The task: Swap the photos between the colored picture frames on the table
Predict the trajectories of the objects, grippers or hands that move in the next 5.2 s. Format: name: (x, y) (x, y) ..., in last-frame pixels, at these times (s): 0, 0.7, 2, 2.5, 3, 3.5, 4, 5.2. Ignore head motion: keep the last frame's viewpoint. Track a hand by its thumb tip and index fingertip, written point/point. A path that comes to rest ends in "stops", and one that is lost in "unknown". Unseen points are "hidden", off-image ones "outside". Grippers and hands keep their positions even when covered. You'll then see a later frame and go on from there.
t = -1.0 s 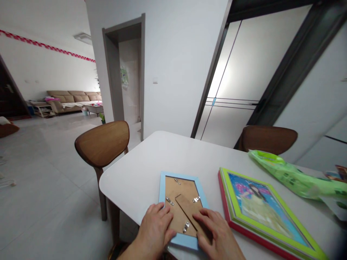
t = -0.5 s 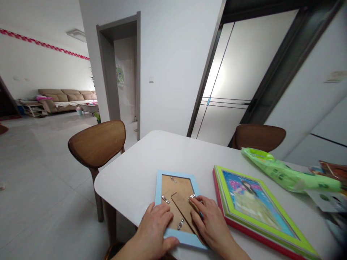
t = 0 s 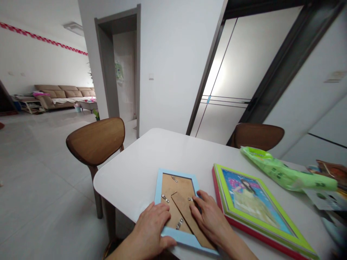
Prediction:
light blue picture frame: (180, 206) (179, 204) (177, 203) (214, 180) (263, 198) (233, 186) (170, 153) (169, 153)
pink portrait photo with paper insert: hidden hidden hidden (218, 177) (262, 195) (233, 184) (170, 152) (169, 152)
lime green picture frame: (253, 202) (253, 202) (253, 202) (253, 202) (253, 202) (226, 203) (169, 167) (170, 156)
red picture frame: (247, 230) (247, 230) (247, 230) (247, 230) (247, 230) (231, 216) (173, 173) hidden
left hand: (175, 248)/(172, 222) (173, 246)/(170, 226) (171, 236)/(165, 223) (217, 201)/(205, 182) (237, 204)/(234, 196) (215, 204)/(214, 186) (160, 163)/(159, 160) (157, 144)/(169, 165)
right hand: (192, 202)/(190, 199) (178, 224)/(170, 210) (190, 178)/(187, 176) (232, 188)/(223, 182) (280, 195)/(272, 195) (255, 196)/(245, 195) (184, 155)/(184, 154) (185, 149)/(183, 169)

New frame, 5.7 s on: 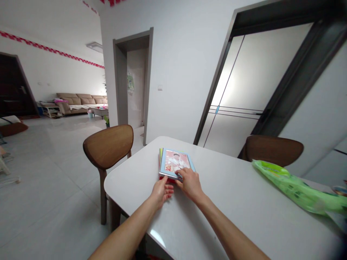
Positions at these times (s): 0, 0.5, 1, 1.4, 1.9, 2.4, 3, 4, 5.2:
light blue picture frame: (177, 164) (210, 198) (183, 230) (183, 229) (182, 228) (181, 226) (180, 230) (181, 225) (181, 225)
brown backing board with stand: hidden (207, 198) (184, 226) (184, 223) (182, 223) (181, 220) (179, 225) (183, 217) (143, 205)
pink portrait photo with paper insert: (177, 163) hidden hidden hidden hidden hidden hidden hidden (185, 224)
left hand: (168, 172)/(172, 182) (201, 231)/(208, 215) outside (187, 249)/(188, 232) (162, 227)/(164, 201) (161, 224)/(165, 201) (161, 226)/(165, 201) (170, 215)/(168, 202) (126, 196)/(127, 190)
right hand: (176, 181)/(175, 176) (228, 197)/(216, 185) (205, 226)/(203, 206) (205, 227)/(201, 211) (194, 219)/(190, 213) (168, 214)/(167, 217) (180, 205)/(177, 195) (190, 228)/(182, 214) (199, 213)/(201, 203)

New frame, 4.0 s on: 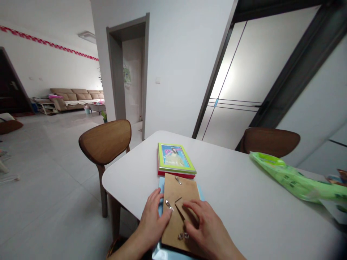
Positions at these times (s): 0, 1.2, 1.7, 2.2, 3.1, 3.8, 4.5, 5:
light blue picture frame: (179, 220) (179, 220) (182, 217) (194, 214) (195, 222) (193, 221) (193, 221) (192, 219)
brown backing board with stand: (181, 212) (141, 200) (138, 199) stops
pink portrait photo with paper insert: hidden (184, 216) (183, 217) (192, 212) (164, 212) (164, 198) (196, 221) (192, 220)
left hand: (169, 209)/(166, 196) (125, 192)/(125, 185) (166, 231)/(170, 210) (214, 243)/(194, 194) (142, 213)/(148, 196) (166, 224)/(174, 201) (178, 254)/(184, 227) (171, 258)/(175, 225)
right hand: (189, 220)/(180, 207) (198, 206)/(199, 196) (199, 206)/(202, 200) (211, 199)/(212, 183) (212, 206)/(214, 199) (181, 197)/(185, 182) (212, 208)/(209, 197) (204, 210)/(204, 200)

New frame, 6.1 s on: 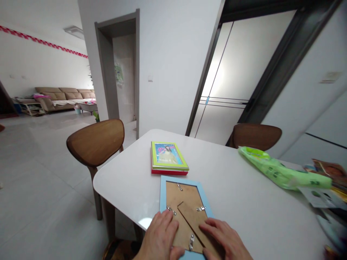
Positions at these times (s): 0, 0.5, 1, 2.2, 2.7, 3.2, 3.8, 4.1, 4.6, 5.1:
light blue picture frame: (186, 215) (184, 215) (183, 216) (182, 213) (180, 214) (180, 213) (183, 214) (201, 204) (237, 203) (244, 207)
brown backing board with stand: (186, 214) (184, 212) (183, 213) (182, 210) (179, 212) (179, 211) (183, 213) (206, 204) hidden hidden
pink portrait photo with paper insert: hidden hidden hidden hidden hidden hidden hidden hidden (236, 201) (244, 206)
left hand: (180, 253)/(179, 225) outside/(179, 232) outside/(177, 228) outside/(178, 230) outside/(175, 237) outside/(172, 240) (190, 259)/(189, 242) (204, 251)/(201, 234) (216, 216)/(211, 191) (222, 226)/(223, 210)
right hand: (205, 246)/(198, 227) (200, 212)/(196, 206) (199, 210)/(194, 204) (177, 216)/(167, 207) (178, 195)/(173, 191) (178, 181)/(178, 184) (204, 196)/(201, 194) (208, 208)/(199, 202) (254, 202)/(256, 197) (264, 206)/(261, 201)

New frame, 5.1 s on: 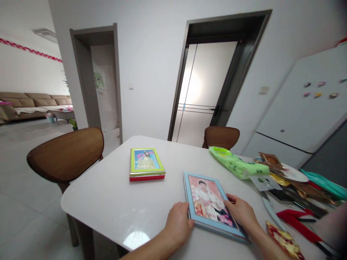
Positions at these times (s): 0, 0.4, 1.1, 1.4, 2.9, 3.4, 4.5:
lime green picture frame: (146, 161) (146, 161) (146, 186) (150, 215) (146, 225) (145, 223) (151, 226)
brown backing board with stand: hidden hidden hidden (143, 213) (142, 222) (141, 220) (147, 225)
blue photo of girl in dress with paper insert: (146, 160) (146, 160) (148, 184) hidden hidden hidden hidden
left hand: (192, 223)/(193, 208) (146, 179)/(145, 177) (138, 193)/(139, 186) (156, 252)/(164, 230) (129, 230)/(130, 205) (127, 231)/(131, 206) (131, 235)/(135, 209)
right hand: (226, 199)/(224, 194) (164, 180)/(162, 172) (152, 186)/(153, 174) (172, 199)/(168, 189) (150, 211)/(147, 210) (136, 215)/(133, 215) (149, 196)/(147, 194)

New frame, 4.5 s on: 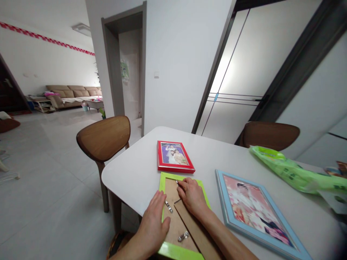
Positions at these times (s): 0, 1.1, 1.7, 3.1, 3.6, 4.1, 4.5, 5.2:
lime green picture frame: (183, 216) (183, 215) (183, 215) (186, 213) (187, 212) (190, 211) (191, 211) (187, 213)
brown backing board with stand: (183, 214) (170, 205) (169, 208) (127, 192) stops
blue photo of girl in dress with paper insert: hidden hidden hidden (186, 213) (186, 207) (151, 199) (154, 202) (157, 189)
left hand: (164, 219)/(166, 196) (163, 195)/(165, 194) (160, 191)/(164, 196) (164, 222)/(169, 203) (204, 245)/(208, 210) (134, 209)/(136, 192) (134, 212)/(137, 197) (148, 213)/(159, 194)
right hand: (179, 186)/(177, 185) (182, 206)/(178, 194) (196, 208)/(189, 201) (206, 206)/(205, 189) (205, 194)/(207, 179) (206, 199)/(207, 187) (205, 200)/(203, 192) (169, 186)/(164, 180)

